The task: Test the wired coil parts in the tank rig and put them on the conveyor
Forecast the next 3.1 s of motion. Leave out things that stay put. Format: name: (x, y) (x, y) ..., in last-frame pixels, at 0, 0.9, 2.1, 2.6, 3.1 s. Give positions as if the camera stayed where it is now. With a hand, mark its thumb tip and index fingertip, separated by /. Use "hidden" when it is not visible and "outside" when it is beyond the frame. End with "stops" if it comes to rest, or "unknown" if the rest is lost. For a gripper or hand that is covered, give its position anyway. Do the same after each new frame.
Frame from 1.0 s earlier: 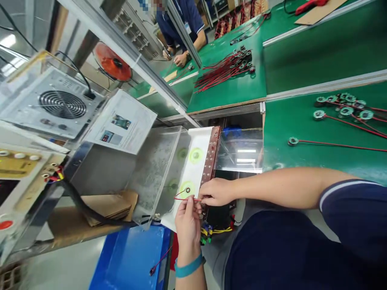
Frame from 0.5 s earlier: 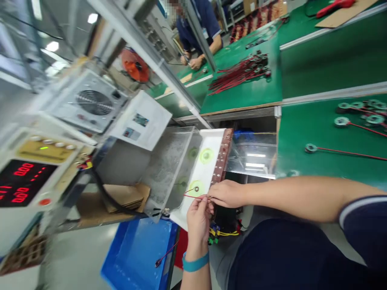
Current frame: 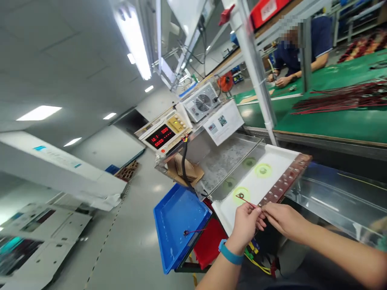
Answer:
left hand: (264, 206)/(260, 210) (247, 226)/(245, 229) unknown
right hand: (266, 213)/(265, 220) (265, 205)/(263, 203) (264, 204)/(261, 200) (264, 204)/(262, 200) (267, 204)/(265, 206)

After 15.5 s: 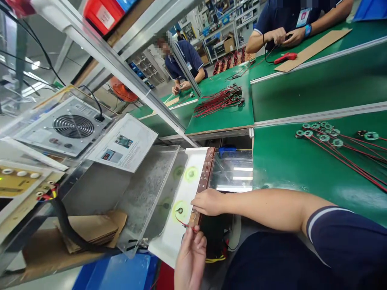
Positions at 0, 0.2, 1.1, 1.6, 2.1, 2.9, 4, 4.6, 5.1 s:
round coil with red wire: (178, 217) (169, 217) (172, 219) (172, 222) (173, 224) (176, 223) stops
left hand: (192, 226)/(192, 223) (177, 230)/(177, 230) (187, 232)/(187, 236) (189, 246)/(188, 247) (189, 254)/(188, 256) (191, 253)/(190, 256) (191, 253)/(191, 258) stops
right hand: (194, 208)/(195, 205) (191, 218)/(190, 214) (192, 233)/(193, 233) (192, 242)/(192, 240) (194, 227)/(194, 226) (194, 224)/(195, 225) stops

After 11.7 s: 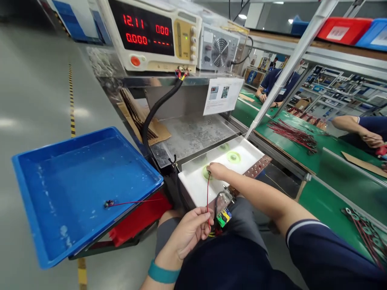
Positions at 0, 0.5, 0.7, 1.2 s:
round coil with red wire: (208, 187) (210, 191) (209, 187) (223, 181)
left hand: (213, 214)/(211, 214) (218, 214)/(212, 211) (219, 213)/(210, 211) (236, 196)/(223, 197)
right hand: (212, 175)/(210, 174) (213, 177)/(210, 177) (215, 174)/(210, 169) (236, 212)/(232, 204)

